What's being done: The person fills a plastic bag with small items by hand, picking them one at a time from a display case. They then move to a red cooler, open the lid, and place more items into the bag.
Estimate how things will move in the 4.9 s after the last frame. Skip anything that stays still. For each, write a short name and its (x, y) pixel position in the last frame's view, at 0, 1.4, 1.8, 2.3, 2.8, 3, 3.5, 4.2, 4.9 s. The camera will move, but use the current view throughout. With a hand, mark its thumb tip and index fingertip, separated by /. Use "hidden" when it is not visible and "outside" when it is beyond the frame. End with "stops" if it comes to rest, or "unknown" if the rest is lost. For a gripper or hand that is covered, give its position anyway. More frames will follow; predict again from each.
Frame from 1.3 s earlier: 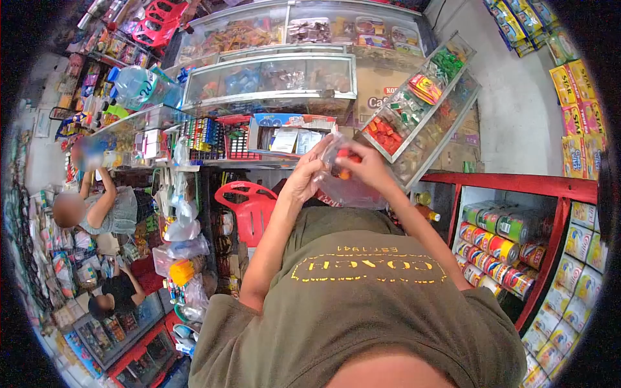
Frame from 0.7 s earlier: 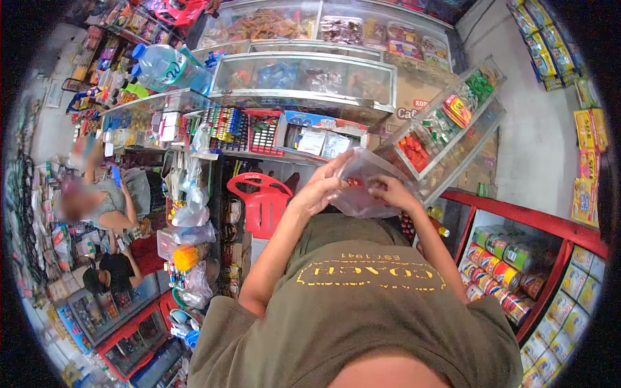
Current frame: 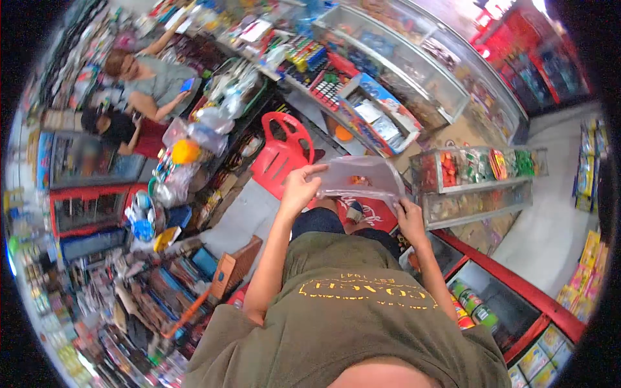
clear plastic bag: (359, 179) (355, 202) (310, 210) (258, 211) (249, 217) (254, 217) (271, 215) (253, 205) (279, 171)
left hand: (315, 183)/(324, 169) (238, 265)/(236, 256) (254, 254)/(253, 244) (268, 207)/(256, 185) (256, 206)/(245, 187) (249, 202)/(248, 191) (255, 207)/(264, 206) (234, 202)/(244, 199) (234, 157)/(245, 158)
right hand: (397, 205)/(398, 201) (372, 199)/(375, 198) (332, 194)/(333, 190) (256, 200)/(253, 199) (236, 200)/(241, 196) (235, 208)/(242, 201) (279, 190)/(276, 184) (260, 193)/(260, 181) (299, 224)/(308, 214)

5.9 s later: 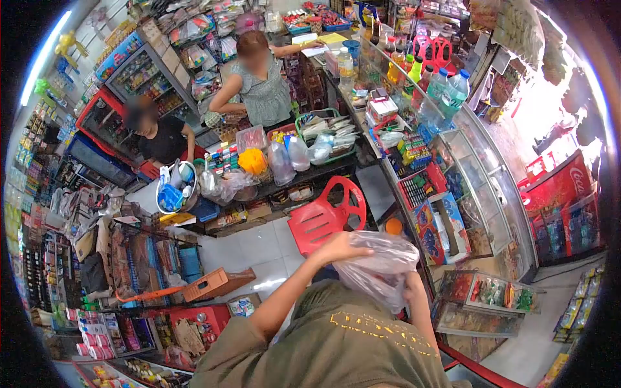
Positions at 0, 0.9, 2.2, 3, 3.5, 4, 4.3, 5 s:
clear plastic bag: (378, 267) (406, 292) (443, 307) (463, 282) (465, 289) (468, 295) stops
left hand: (369, 254)/(366, 238) (402, 272)/(413, 264) (437, 289)/(454, 286) (445, 276)/(467, 265) (449, 282)/(467, 269) (450, 284)/(470, 268) stops
right hand: (401, 261)/(394, 259) (426, 301)/(432, 293) (466, 326)/(460, 333) (474, 283)/(480, 284) (473, 279)/(480, 282) (474, 275)/(476, 279) stops

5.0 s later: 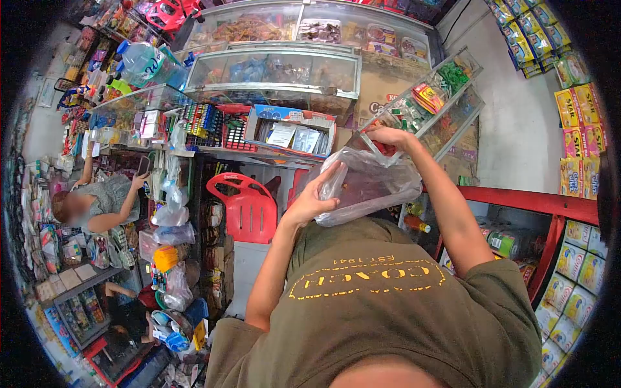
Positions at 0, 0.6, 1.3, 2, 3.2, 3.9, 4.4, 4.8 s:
clear plastic bag: (367, 184) (367, 178) (360, 177) (357, 179) (360, 183) (357, 187) stops
small red-orange packets: hidden hidden hidden hidden (342, 179) (340, 189) stops
left hand: (336, 204)/(340, 161) (339, 194)/(340, 154) (332, 194)/(331, 155) (328, 200)/(329, 157) (333, 205)/(331, 157) (330, 209)/(332, 164) stops
right hand: (366, 139)/(367, 145) (366, 139)/(360, 139) (368, 135)/(367, 132) (372, 133)/(376, 126) (379, 131)/(378, 129) (380, 134)/(373, 122) (378, 134)/(374, 126) (377, 134)/(377, 124)

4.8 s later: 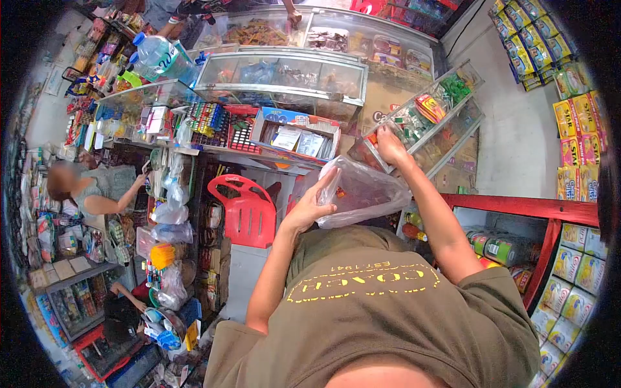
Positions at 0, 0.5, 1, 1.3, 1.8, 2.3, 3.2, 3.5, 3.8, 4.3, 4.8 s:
small red-orange packets: (341, 193) (342, 194) (340, 192) (335, 190) (334, 190) (333, 188) (340, 181) stops
small red-orange packets: hidden hidden hidden hidden hidden hidden hidden hidden (373, 136) (381, 131) (398, 131)
right hand: (380, 141)/(381, 132) (379, 143)/(377, 136) (372, 149)/(372, 140) (373, 143)/(374, 139) (372, 139)/(368, 137) (369, 145)/(369, 142) (367, 146)/(365, 142) (370, 146)/(368, 142) (367, 145)/(366, 139) (367, 140)/(367, 139) (392, 142)/(389, 134)

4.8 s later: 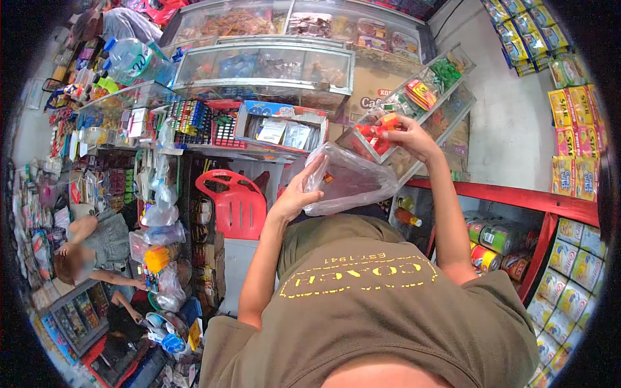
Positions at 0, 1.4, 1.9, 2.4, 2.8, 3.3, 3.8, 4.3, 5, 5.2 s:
clear plastic bag: (348, 180) (349, 194) (349, 193) (348, 192) (345, 190) (341, 188) (342, 185) (339, 184) stops
left hand: (324, 198)/(324, 156) (319, 214)/(320, 168) unknown
right hand: (384, 133)/(380, 124) (367, 154)/(354, 125) (361, 141)/(362, 133) (358, 134)/(363, 133) (362, 130)/(365, 129) (361, 132)/(361, 130) (356, 132)/(356, 129) (357, 143)/(356, 147) (353, 143)/(363, 147) (357, 147)/(366, 151)

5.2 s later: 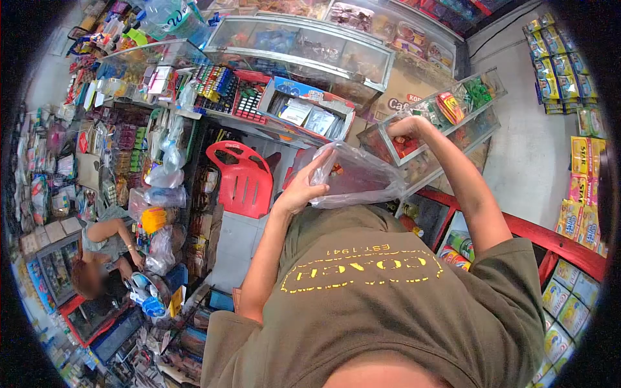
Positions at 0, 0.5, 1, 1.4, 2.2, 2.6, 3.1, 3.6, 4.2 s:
small red-orange packets: (337, 170) (331, 182) (332, 182) (344, 174) (337, 178) (333, 179) (337, 177) (335, 178) (332, 178)
small red-orange packets: hidden hidden hidden (411, 138) (365, 168) (340, 184) (343, 182) (341, 182) (337, 183)
left hand: (331, 190)/(332, 149) (325, 202)/(327, 161) (326, 200)/(331, 160) (337, 195)/(341, 150) unknown
right hand: (379, 145)/(387, 151) (401, 158)/(392, 152) (394, 143)/(385, 133) (403, 151)/(405, 142) (405, 138)/(403, 133) (400, 133)/(400, 129) (395, 139)/(393, 131) (395, 130)/(400, 123) (391, 139)/(396, 134)

